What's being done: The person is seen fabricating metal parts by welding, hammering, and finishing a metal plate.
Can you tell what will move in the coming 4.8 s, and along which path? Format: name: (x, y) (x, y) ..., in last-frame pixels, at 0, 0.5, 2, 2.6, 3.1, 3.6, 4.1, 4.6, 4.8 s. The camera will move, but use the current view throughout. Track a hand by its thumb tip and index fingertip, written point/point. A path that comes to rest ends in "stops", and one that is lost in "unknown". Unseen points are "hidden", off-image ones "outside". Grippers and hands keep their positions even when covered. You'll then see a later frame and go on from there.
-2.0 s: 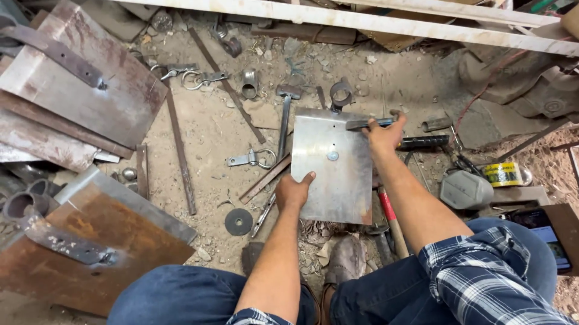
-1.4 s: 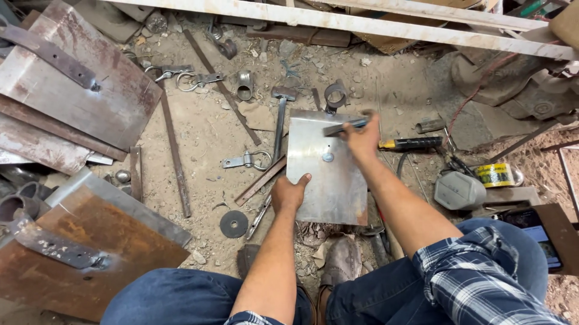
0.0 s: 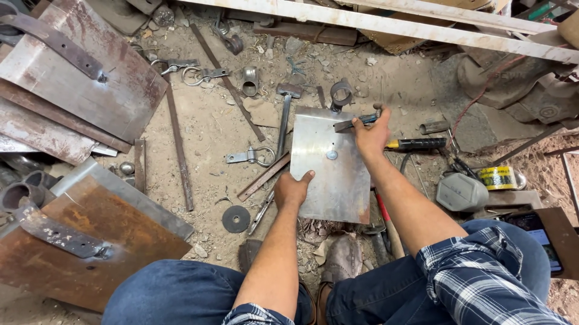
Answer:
flat steel chisel: (356, 122) (351, 121) (363, 105) (358, 116) (365, 112) (353, 120) (361, 116) (347, 121) (354, 119)
right hand: (356, 120)/(377, 105) (350, 119)/(371, 103) (361, 106)/(378, 91) (360, 114)/(377, 98) (367, 112)/(386, 98) (356, 117)/(375, 101) (363, 113)/(381, 99) (353, 117)/(370, 101) (357, 116)/(373, 100)

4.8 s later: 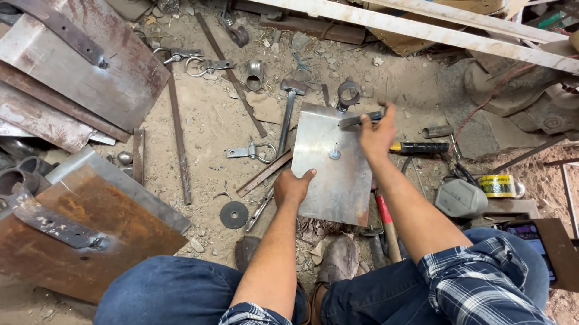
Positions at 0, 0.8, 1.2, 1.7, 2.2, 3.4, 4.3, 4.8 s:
flat steel chisel: (361, 119) (361, 120) (359, 116) (360, 117) (361, 114) (342, 138) (340, 149) (365, 140)
right hand: (364, 117)/(381, 102) (361, 117)/(382, 102) (364, 111)/(381, 96) (365, 110)/(381, 95) (359, 112)/(374, 95) (338, 151)/(337, 143) (351, 166)/(338, 152) (371, 143)/(379, 135)

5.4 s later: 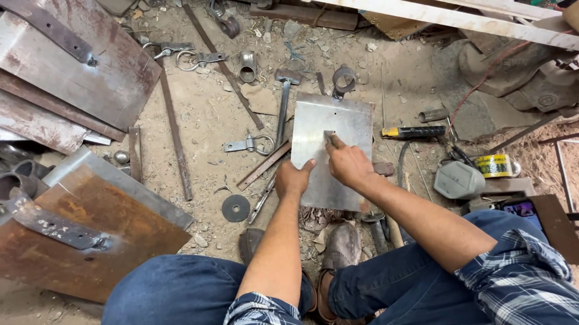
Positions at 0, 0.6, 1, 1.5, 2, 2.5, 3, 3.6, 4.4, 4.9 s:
flat steel chisel: (332, 142) (333, 121) (328, 138) (335, 130) (349, 126) (346, 118) (349, 115) (359, 102) (366, 87) (341, 105)
right hand: (337, 156)/(329, 141) (329, 139)/(330, 135) (330, 144)/(333, 141) (336, 138)/(336, 129) (349, 137)/(351, 123) (347, 126)/(341, 111) (351, 127)/(347, 113) (357, 96)/(368, 90) (365, 83)/(384, 68) (350, 95)/(370, 84)

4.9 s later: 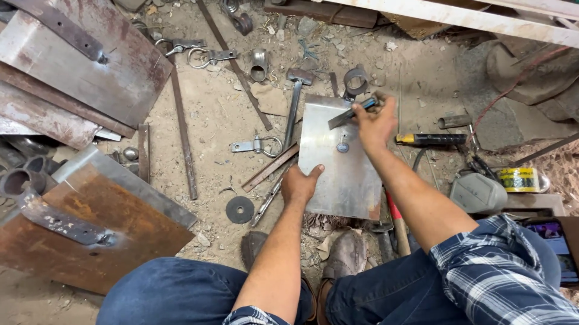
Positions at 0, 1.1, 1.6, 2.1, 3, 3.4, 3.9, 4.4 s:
flat steel chisel: (353, 113) (368, 107) (361, 112) (382, 105) (382, 108) (369, 109) (356, 98) (330, 92)
right hand: (363, 104)/(385, 92) (370, 104)/(396, 90) (369, 106)/(395, 93) (377, 99)/(404, 89) (374, 105)/(397, 90) (370, 105)/(388, 91) (354, 98)/(359, 82) (333, 96)/(325, 89)

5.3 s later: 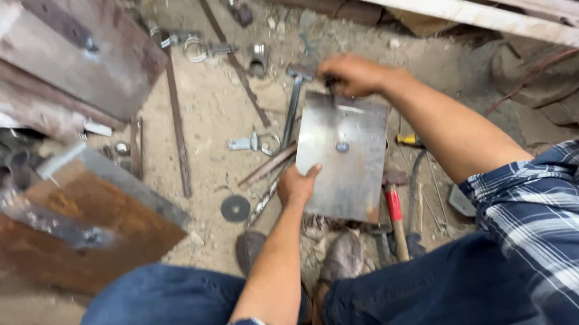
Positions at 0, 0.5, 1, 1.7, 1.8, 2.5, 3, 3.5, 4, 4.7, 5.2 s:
flat steel chisel: (333, 90) (333, 88) (354, 106) (348, 93) (348, 92) (345, 99) (349, 99) (342, 89) (349, 93) (382, 117) (360, 148)
right hand: (339, 92)/(325, 86) (337, 92)/(323, 82) (348, 103)/(339, 100) (338, 88)/(329, 79) (338, 89)/(329, 82) (337, 91)/(327, 83) (344, 91)/(335, 84) (343, 89)/(333, 78) (344, 98)/(332, 87) (367, 122)/(367, 117) (355, 146)/(353, 137)

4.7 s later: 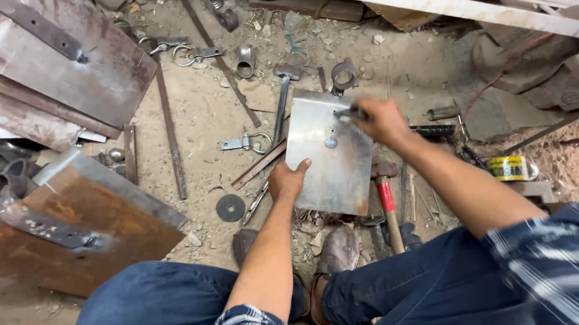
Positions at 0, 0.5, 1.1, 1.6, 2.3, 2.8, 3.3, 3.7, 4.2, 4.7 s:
shiny steel hoe blade with ring socket: (330, 152) (331, 156) (332, 154) (329, 149) (329, 149) (329, 149) (323, 144) (322, 147) (319, 148) (302, 135)
flat steel chisel: (353, 113) (337, 143) (336, 146) (342, 134) (341, 130) (421, 232) (424, 239) (417, 236) stops
left hand: (310, 166)/(296, 172) (310, 166)/(297, 170) (311, 167)/(298, 170) (311, 165)/(297, 174) (311, 162)/(293, 162) (307, 164)/(295, 163) (301, 160)/(293, 160) (299, 156)/(291, 156) (296, 157)/(291, 159) (278, 147)/(286, 153)
right hand: (350, 122)/(349, 118) (341, 146)/(338, 138) (344, 150)/(339, 145) (345, 145)/(343, 136) (341, 139)/(337, 131) (414, 220)/(405, 205) (417, 228)/(409, 215) (410, 223)/(403, 215) (362, 174)/(368, 156) (391, 138)/(382, 130)

